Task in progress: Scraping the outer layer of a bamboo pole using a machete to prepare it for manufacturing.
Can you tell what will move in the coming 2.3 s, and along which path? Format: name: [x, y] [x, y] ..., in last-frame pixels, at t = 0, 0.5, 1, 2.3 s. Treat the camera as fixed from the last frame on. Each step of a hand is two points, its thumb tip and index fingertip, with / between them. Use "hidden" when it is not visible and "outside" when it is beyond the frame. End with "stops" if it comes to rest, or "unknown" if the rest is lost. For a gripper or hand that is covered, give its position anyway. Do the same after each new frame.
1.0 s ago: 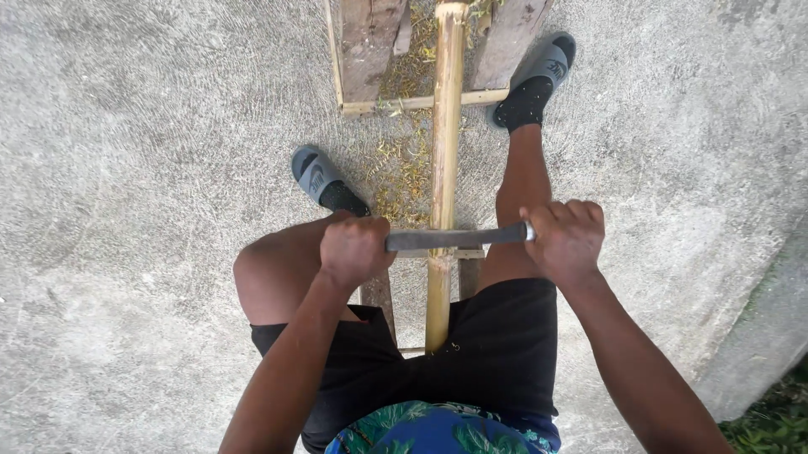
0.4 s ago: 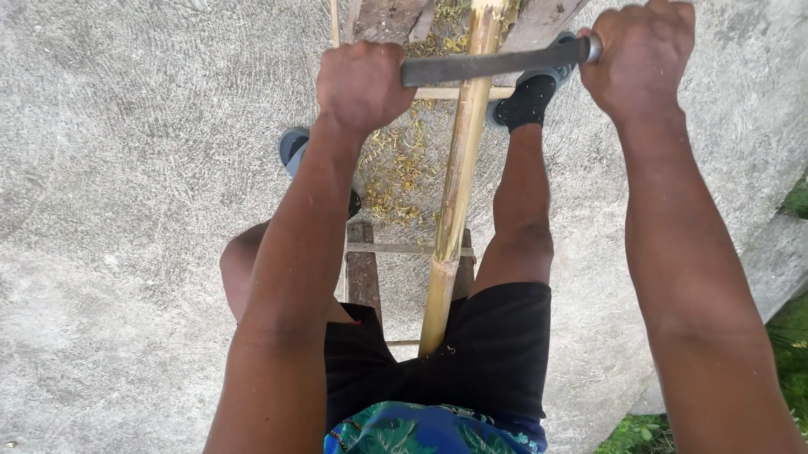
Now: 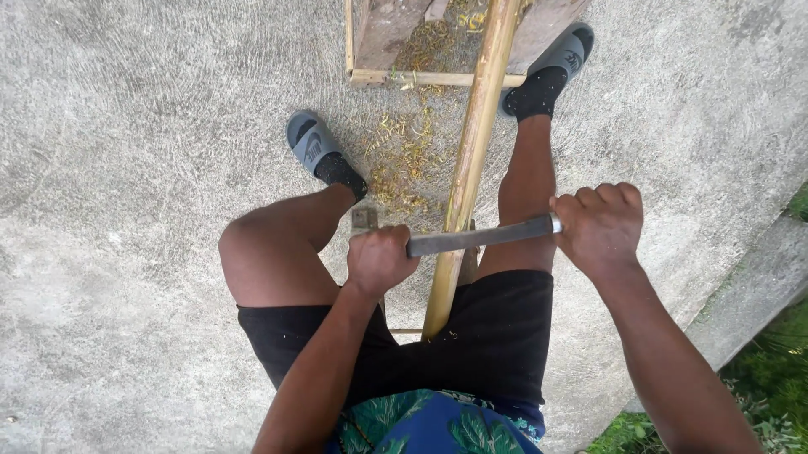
machete with dark handle: [492, 235] [536, 28] [501, 210] [557, 40]
left hand: [406, 236]/[400, 244] [428, 58]/[423, 60] [412, 233]/[407, 244] [496, 209]/[490, 209]
right hand: [556, 201]/[569, 213] outside/[645, 2] [550, 162]/[570, 179] [659, 37]/[669, 51]

